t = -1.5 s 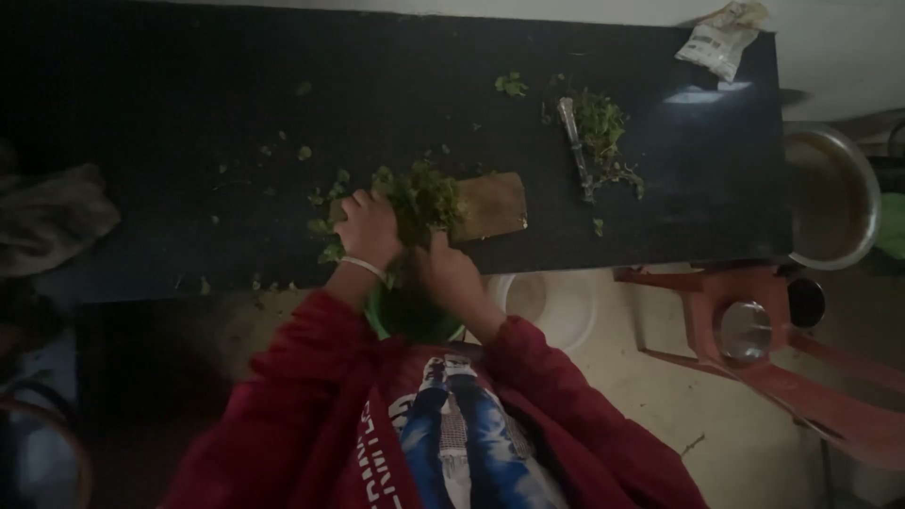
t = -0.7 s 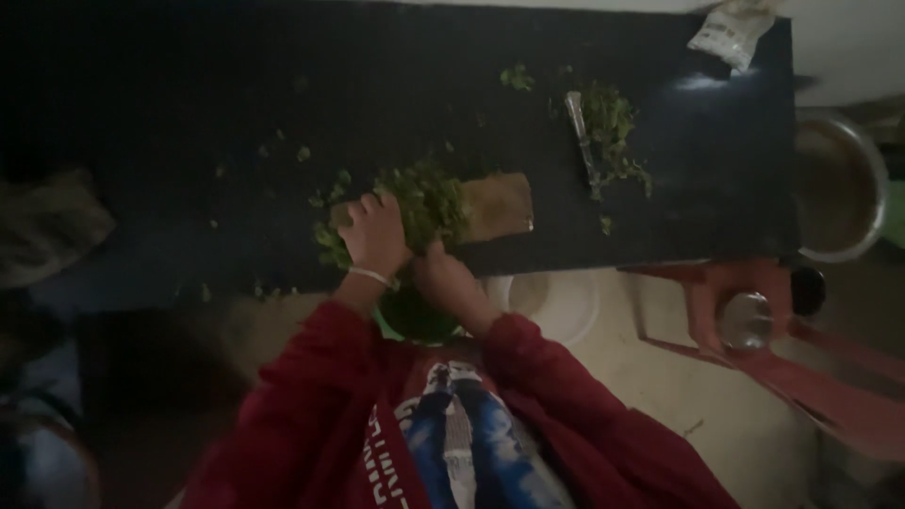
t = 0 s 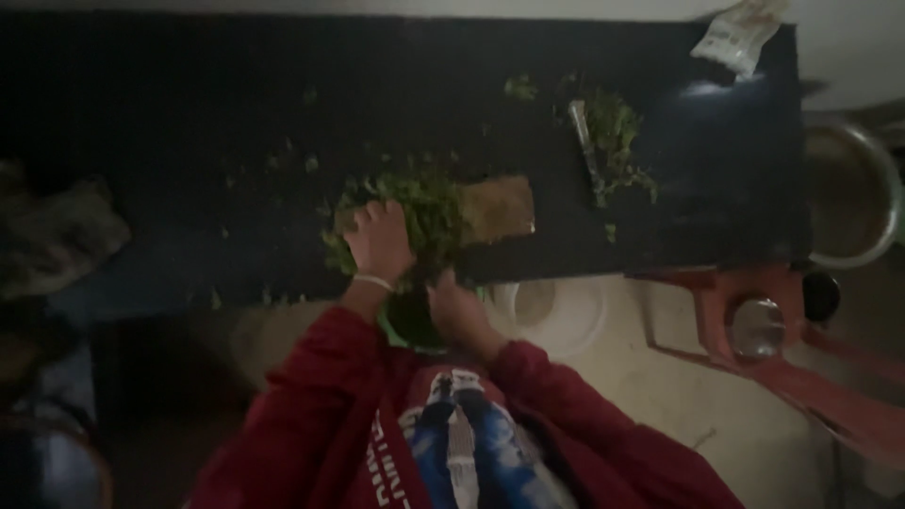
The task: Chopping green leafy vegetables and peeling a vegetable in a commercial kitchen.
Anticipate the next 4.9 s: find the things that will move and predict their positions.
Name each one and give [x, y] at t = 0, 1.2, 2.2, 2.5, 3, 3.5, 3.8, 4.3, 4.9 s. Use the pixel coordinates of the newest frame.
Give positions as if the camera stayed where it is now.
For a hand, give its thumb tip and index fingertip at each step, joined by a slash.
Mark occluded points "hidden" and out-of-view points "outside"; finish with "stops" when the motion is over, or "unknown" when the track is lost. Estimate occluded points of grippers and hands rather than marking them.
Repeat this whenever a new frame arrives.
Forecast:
green leafy vegetables: [412, 213] [433, 220] [432, 217] [429, 209] [423, 208] [422, 207] [423, 205] [422, 210] [420, 214]
dark kitchen knife: hidden [462, 237] [468, 245] [454, 240] [427, 230] [428, 235] [429, 238] [425, 240] hidden
left hand: [408, 253]/[386, 205] [406, 256]/[421, 205] [394, 230]/[390, 192] [407, 236]/[388, 191] [407, 254]/[380, 191] [402, 246]/[383, 211] [390, 235]/[381, 212] [393, 231]/[382, 204] [399, 244]/[384, 212]
right hand: [429, 291]/[450, 271] [461, 255]/[466, 261] [460, 276]/[474, 273] [446, 265]/[463, 259] [427, 256]/[445, 249] [425, 255]/[443, 252] [427, 268]/[446, 260] [428, 272]/[442, 248] [425, 286]/[439, 283]

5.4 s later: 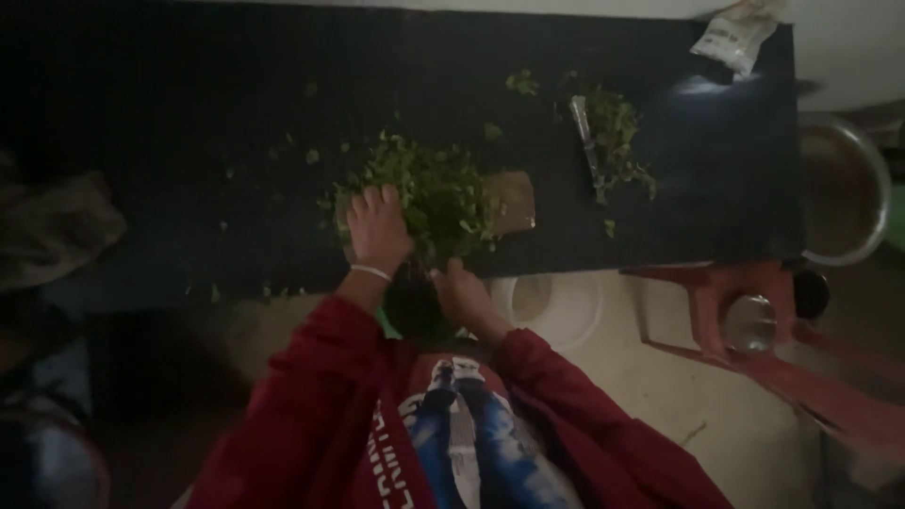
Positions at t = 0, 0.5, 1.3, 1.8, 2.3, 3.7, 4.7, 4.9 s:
green leafy vegetables: [421, 197] [430, 195] [431, 190] [434, 196] [435, 195] [430, 191] [435, 188] [431, 179]
dark kitchen knife: hidden [435, 237] hidden hidden [446, 228] [436, 174] [426, 219] [430, 226]
left hand: [392, 224]/[385, 193] [398, 239]/[374, 196] [406, 245]/[383, 196] [412, 244]/[386, 192] [383, 221]/[382, 187] [404, 224]/[396, 186] [389, 224]/[399, 211] [384, 221]/[393, 218]
right hand: [434, 275]/[451, 271] [426, 257]/[446, 250] [424, 271]/[439, 258] [414, 269]/[430, 269] [446, 255]/[463, 252] [417, 216]/[430, 208] [427, 246]/[441, 236] [427, 255]/[444, 245]

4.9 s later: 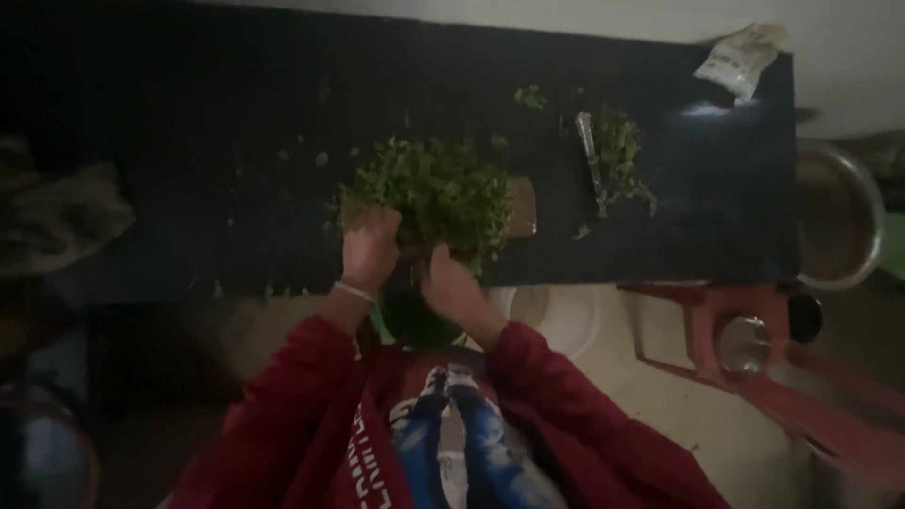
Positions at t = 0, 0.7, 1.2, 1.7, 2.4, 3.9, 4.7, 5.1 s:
dark kitchen knife: [426, 238] [432, 231] [437, 226] [409, 227] [405, 233] [407, 227] [432, 229] [411, 229]
right hand: [421, 266]/[438, 257] [426, 288]/[438, 274] [438, 262]/[453, 257] [412, 261]/[427, 248] [406, 272]/[423, 254] [411, 266]/[429, 250] [433, 254]/[449, 253] [415, 268]/[432, 257]

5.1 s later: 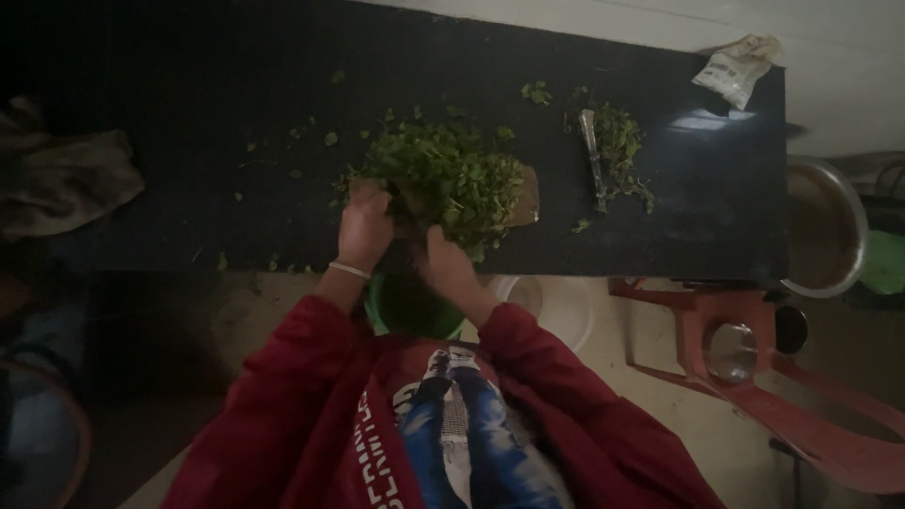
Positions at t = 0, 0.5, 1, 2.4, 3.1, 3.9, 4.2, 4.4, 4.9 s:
green leafy vegetables: [443, 175] [449, 181] [450, 180] [454, 179] [455, 182] [442, 182] [449, 182] [460, 185] [479, 165]
dark kitchen knife: [414, 212] [415, 217] [440, 223] [458, 223] [470, 217] [420, 230] [479, 216] [546, 215] [569, 221]
left hand: [380, 214]/[387, 200] [378, 215]/[387, 214] [379, 218]/[387, 209] [408, 222]/[412, 183] [420, 223]/[426, 193] [381, 200]/[379, 198] [436, 242]/[427, 187] [446, 253]/[461, 194] [430, 182]/[429, 141]
right hand: [417, 251]/[433, 242] [406, 251]/[423, 246] [440, 254]/[455, 243] [444, 242]/[460, 240] [462, 243]/[476, 238] [445, 265]/[451, 251] [457, 241]/[468, 240] [513, 233]/[521, 240] [541, 250]/[562, 239]

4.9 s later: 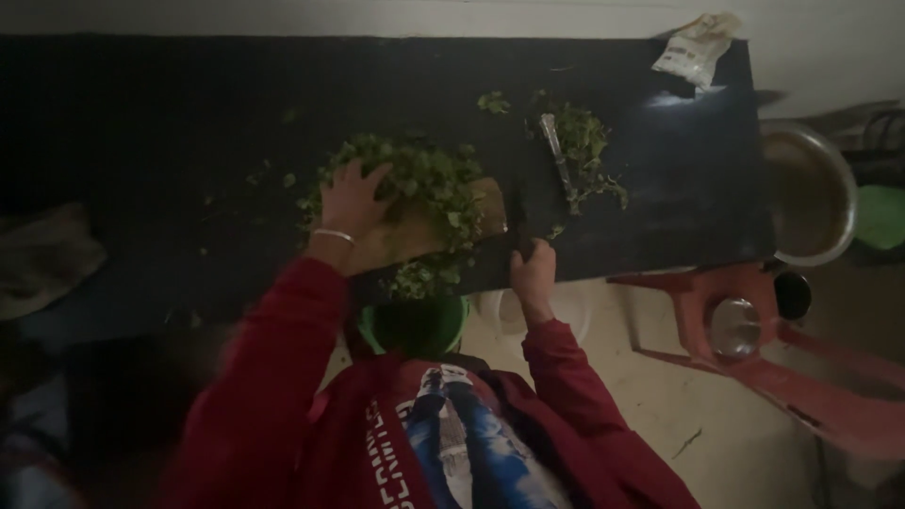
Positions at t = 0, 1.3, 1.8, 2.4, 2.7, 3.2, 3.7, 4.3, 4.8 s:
green leafy vegetables: [410, 184] [370, 175] stops
dark kitchen knife: [520, 223] [502, 200] stops
wooden cutting board: [417, 230] [405, 225] [408, 236] [585, 210] [650, 216] [630, 193] [624, 189] [621, 176] [621, 176]
left hand: [393, 202]/[386, 162] [351, 262]/[358, 199] [330, 242]/[319, 152] [342, 272]/[349, 244] [332, 264]/[343, 253] [282, 225]/[282, 221] [312, 286]/[313, 289] [343, 282]/[346, 281] [276, 299]/[280, 310]
right hand: [515, 252]/[534, 238] [435, 251]/[431, 182] [443, 254]/[435, 226] [591, 254]/[584, 247] [633, 236]/[630, 246] [598, 211]/[632, 228] [590, 211]/[654, 221] [379, 315]/[387, 318] [386, 336]/[398, 350]

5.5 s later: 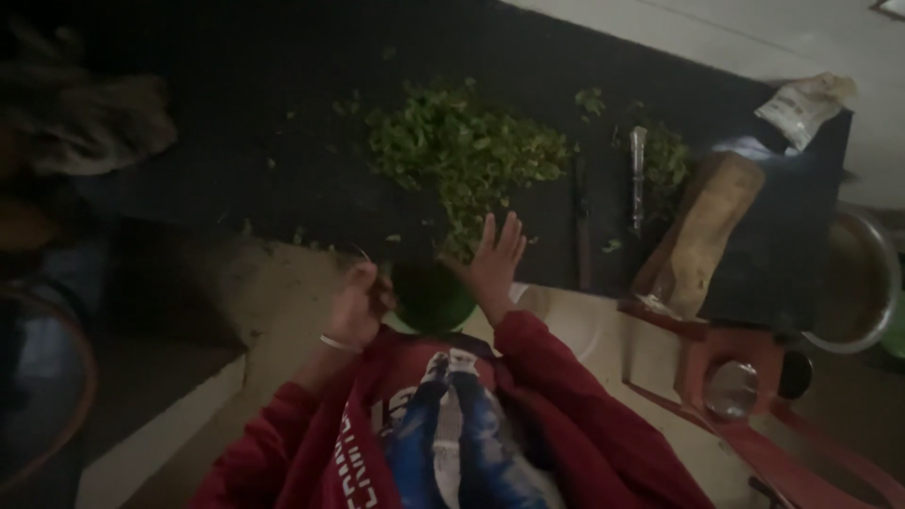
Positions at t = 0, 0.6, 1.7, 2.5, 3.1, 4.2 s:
green leafy vegetables: [460, 153] [433, 146] [168, 122] [361, 125] stops
metal vegetable peeler: [636, 177] [636, 177] [636, 177] [460, 133] [482, 246] [442, 269]
brown root vegetable: hidden hidden hidden hidden outside [158, 314]
left hand: [370, 268]/[375, 271] [290, 321]/[285, 316] [197, 419]/[193, 418] [89, 398]/[70, 402] outside [120, 321]/[171, 301]
right hand: [444, 256]/[493, 213] [485, 167]/[534, 150] [260, 148]/[291, 114] [446, 139]/[447, 143] [420, 260]/[421, 284] [415, 297]/[402, 316]

